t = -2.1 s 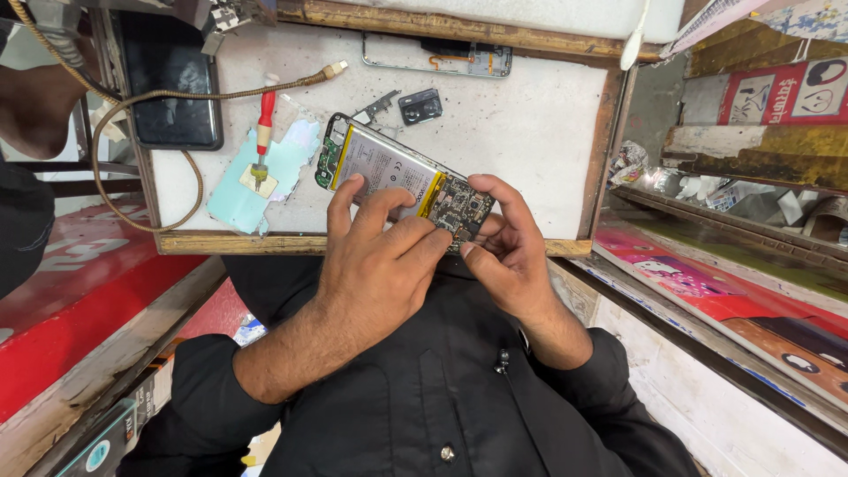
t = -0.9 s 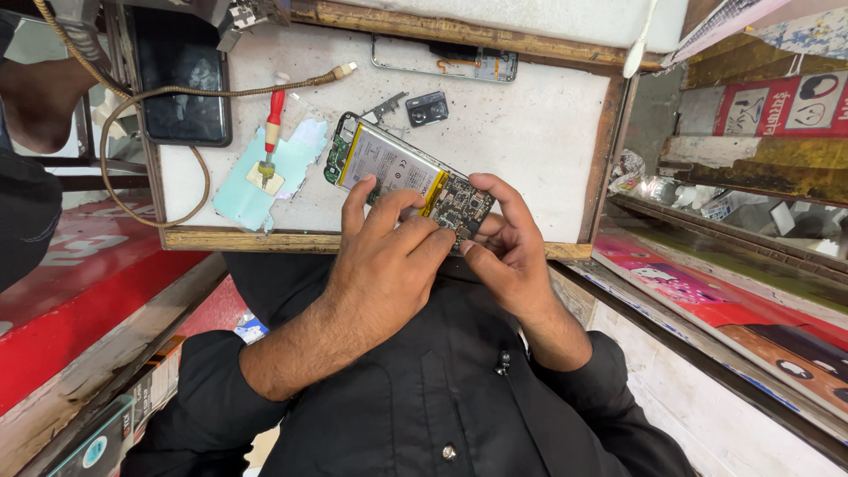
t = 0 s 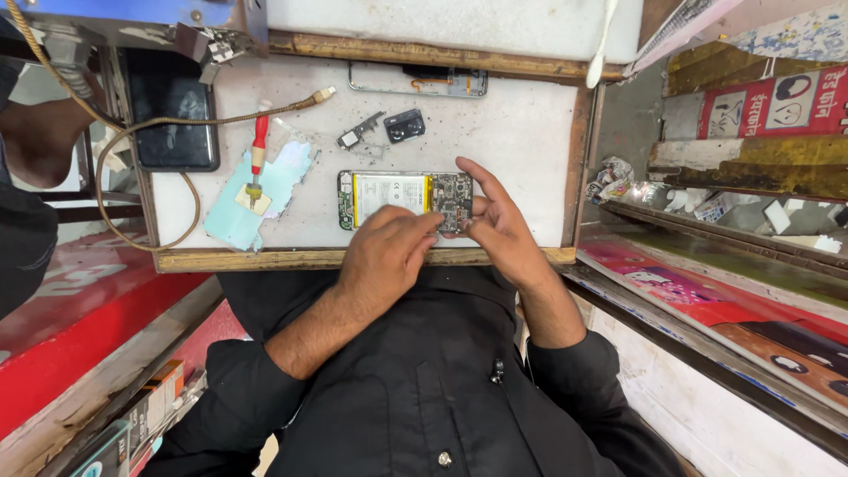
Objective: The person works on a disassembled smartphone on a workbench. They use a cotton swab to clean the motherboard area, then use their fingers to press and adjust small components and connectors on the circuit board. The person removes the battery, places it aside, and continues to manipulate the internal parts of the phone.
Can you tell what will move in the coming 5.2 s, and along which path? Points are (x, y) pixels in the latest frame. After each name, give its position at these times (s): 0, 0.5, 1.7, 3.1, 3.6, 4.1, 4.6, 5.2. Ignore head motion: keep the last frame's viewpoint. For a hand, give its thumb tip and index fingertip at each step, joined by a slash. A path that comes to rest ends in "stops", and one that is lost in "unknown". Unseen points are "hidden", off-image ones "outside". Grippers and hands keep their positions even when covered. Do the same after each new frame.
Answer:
left hand: (432, 242)/(436, 214) (437, 237)/(436, 228) (441, 239)/(440, 232) (442, 239)/(440, 235) (443, 242)/(442, 237) (442, 238)/(442, 235) stops

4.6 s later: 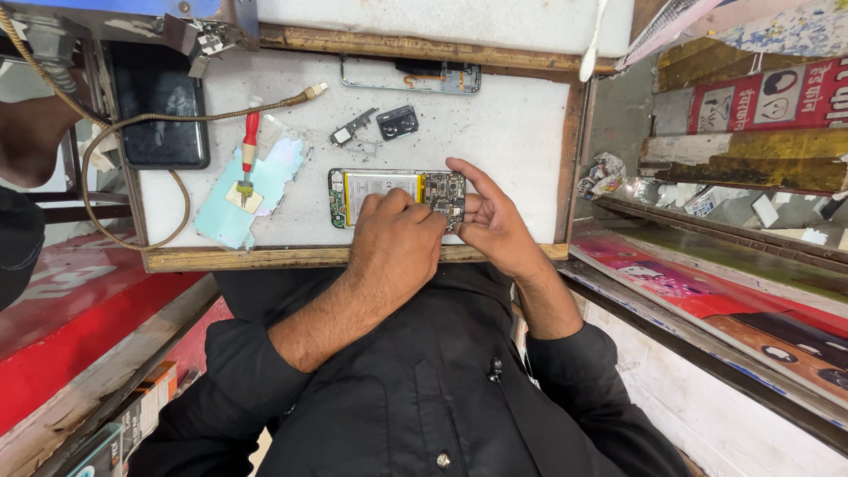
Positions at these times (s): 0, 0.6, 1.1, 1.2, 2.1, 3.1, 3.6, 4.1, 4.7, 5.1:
left hand: (439, 234)/(435, 231) (435, 234)/(439, 227) (436, 235)/(438, 227) (438, 234)/(438, 228) (436, 235)/(438, 228) (440, 231)/(444, 228) (447, 237)/(444, 228) (442, 234)/(450, 217) (438, 242)/(445, 227) (431, 235)/(434, 225)

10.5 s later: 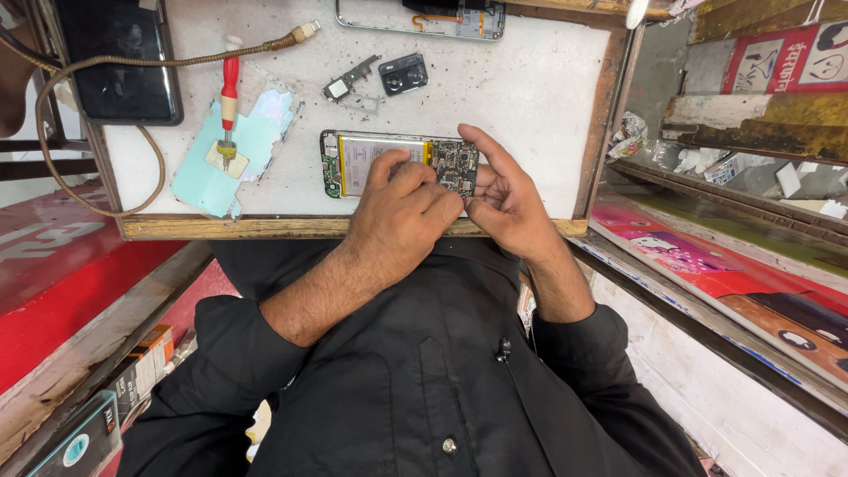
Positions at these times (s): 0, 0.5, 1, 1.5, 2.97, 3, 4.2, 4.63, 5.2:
left hand: (447, 205)/(447, 211) (449, 203)/(446, 211) (446, 214)/(447, 198) (435, 206)/(447, 195) (440, 204)/(438, 198) stops
right hand: (471, 205)/(466, 127) (471, 204)/(466, 126) (471, 201)/(466, 127) (492, 186)/(487, 117) (470, 192)/(462, 184) (471, 192)/(463, 185) (464, 195)/(468, 183) (473, 194)/(475, 184) (465, 203)/(465, 194)

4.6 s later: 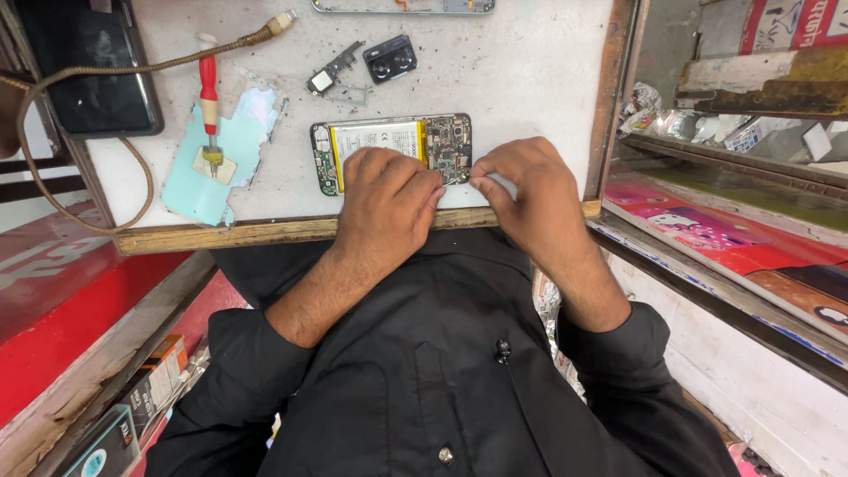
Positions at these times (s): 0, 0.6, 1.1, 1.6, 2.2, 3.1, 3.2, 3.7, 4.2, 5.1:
right hand: (475, 181)/(477, 171) (467, 191)/(466, 182) (480, 192)/(480, 179) (467, 192)/(468, 180) (471, 187)/(474, 177) (478, 175)/(473, 175) (476, 172)/(470, 174) (464, 174)/(458, 174) stops

